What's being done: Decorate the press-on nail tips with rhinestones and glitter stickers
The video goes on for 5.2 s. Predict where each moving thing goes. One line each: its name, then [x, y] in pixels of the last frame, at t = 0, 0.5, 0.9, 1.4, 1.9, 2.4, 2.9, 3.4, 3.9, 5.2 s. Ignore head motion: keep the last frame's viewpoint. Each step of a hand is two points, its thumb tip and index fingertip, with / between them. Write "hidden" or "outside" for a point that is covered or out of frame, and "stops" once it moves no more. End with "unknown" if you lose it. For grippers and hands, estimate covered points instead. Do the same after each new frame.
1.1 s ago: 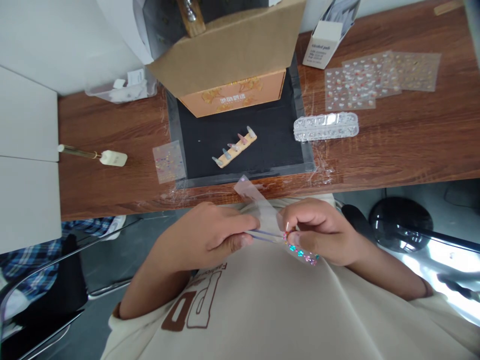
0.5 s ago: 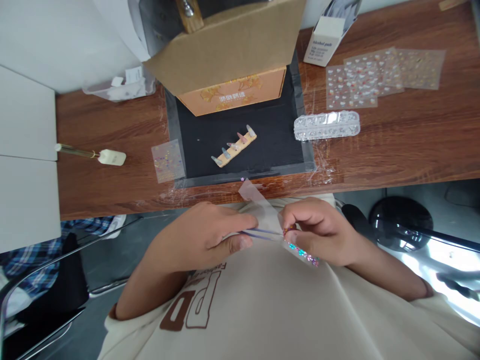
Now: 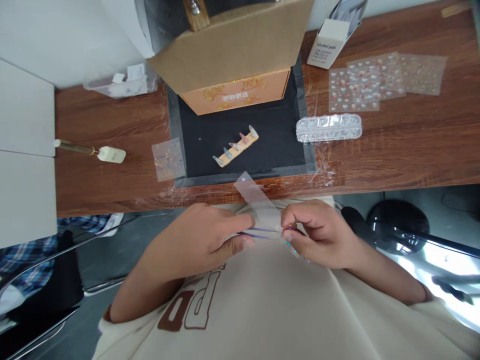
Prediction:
thin blue tweezers: [257, 233] [259, 228] [258, 227] [258, 226] [259, 226] [262, 227] [263, 228] [264, 231] [262, 230] [268, 236]
clear strip of colorful rhinestone stickers: [286, 238] [278, 221] [278, 220] [278, 219] [286, 233] [289, 234] [292, 236] [292, 237] [294, 237] [293, 244]
left hand: [255, 239]/[245, 238] [250, 232]/[230, 239] [249, 232]/[231, 238] [250, 232]/[231, 240] [250, 230]/[230, 239] [253, 230]/[234, 238] [257, 233]/[238, 239] [258, 235]/[238, 242] [254, 234]/[235, 241] [263, 238]/[244, 245]

